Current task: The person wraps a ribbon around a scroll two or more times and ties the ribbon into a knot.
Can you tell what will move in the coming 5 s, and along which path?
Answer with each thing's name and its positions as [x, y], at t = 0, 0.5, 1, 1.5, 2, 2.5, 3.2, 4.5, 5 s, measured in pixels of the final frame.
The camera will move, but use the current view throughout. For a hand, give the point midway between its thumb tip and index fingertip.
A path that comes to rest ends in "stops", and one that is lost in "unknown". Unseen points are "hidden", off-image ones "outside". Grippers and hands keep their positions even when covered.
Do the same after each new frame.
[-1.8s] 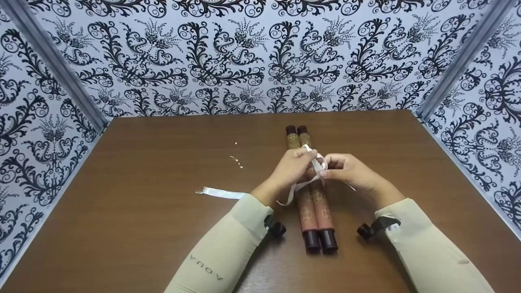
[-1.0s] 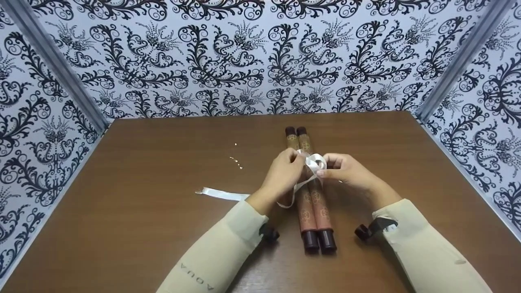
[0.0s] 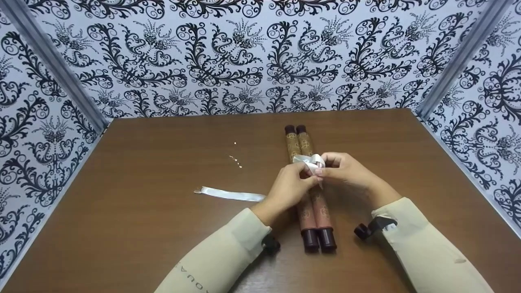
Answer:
white satin ribbon: [313, 162] [311, 162] [310, 164] [310, 164] [311, 166] [313, 166] [319, 167] [330, 171] [328, 170]
right hand: [317, 174] [317, 169] [322, 161] [330, 151] [342, 141] [365, 129] [382, 124] [386, 155] [331, 158]

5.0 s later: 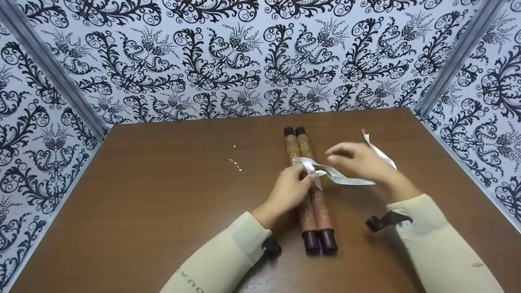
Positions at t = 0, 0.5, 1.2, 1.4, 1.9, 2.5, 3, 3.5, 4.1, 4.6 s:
white satin ribbon: [327, 172] [311, 167] [309, 163] [309, 163] [311, 168] stops
left hand: [316, 178] [315, 176] [311, 170] [308, 168] [310, 166] [311, 177] [314, 178] [309, 177] [314, 176] [310, 181]
right hand: [330, 159] [314, 178] stops

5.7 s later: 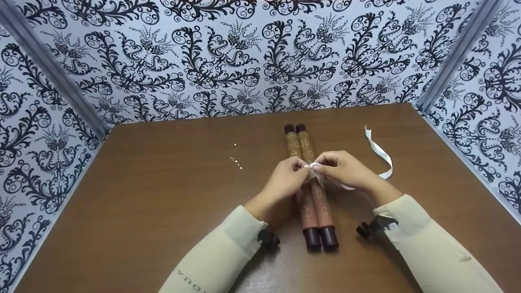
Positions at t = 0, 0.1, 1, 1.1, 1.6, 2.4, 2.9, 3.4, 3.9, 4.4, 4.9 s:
white satin ribbon: [313, 167] [313, 167] [307, 168] [306, 167] [305, 169] [305, 176] [305, 177] stops
left hand: [310, 174] [311, 173] [288, 164] [285, 165] [277, 169] [266, 173] [263, 175] [261, 182] [261, 184] [261, 183] [262, 179]
right hand: [314, 172] [315, 171] [315, 171] [316, 172] [321, 173] [327, 176] [329, 178] [333, 182] stops

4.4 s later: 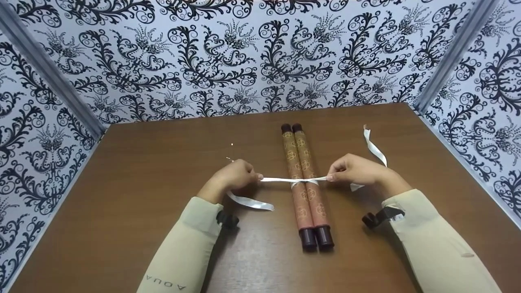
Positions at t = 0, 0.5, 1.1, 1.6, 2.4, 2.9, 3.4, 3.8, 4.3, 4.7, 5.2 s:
left hand: [258, 183] [258, 179] [254, 177] [249, 177] [261, 173] [282, 179] [285, 184] [298, 176] [300, 171] [302, 173] [298, 171]

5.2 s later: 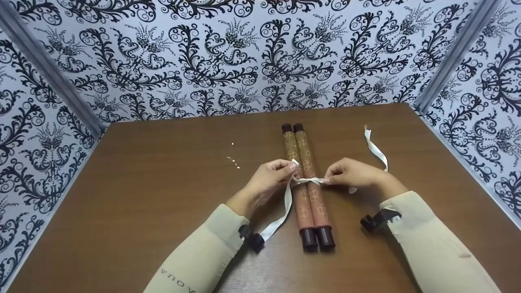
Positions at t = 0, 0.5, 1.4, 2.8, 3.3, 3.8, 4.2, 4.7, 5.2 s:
right hand: [328, 186] [326, 180] [376, 153] [353, 128] [300, 115] [265, 135] [260, 145] [288, 146] [299, 163]

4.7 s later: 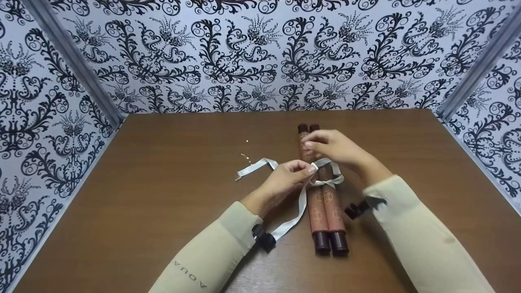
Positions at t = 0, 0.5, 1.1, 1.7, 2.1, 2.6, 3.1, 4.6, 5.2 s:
left hand: [316, 173] [316, 175] [317, 175] [313, 171] [305, 161] [303, 175] [294, 169] [355, 210] [347, 215]
right hand: [305, 147] [315, 164] [314, 170] [316, 170] [318, 170] stops

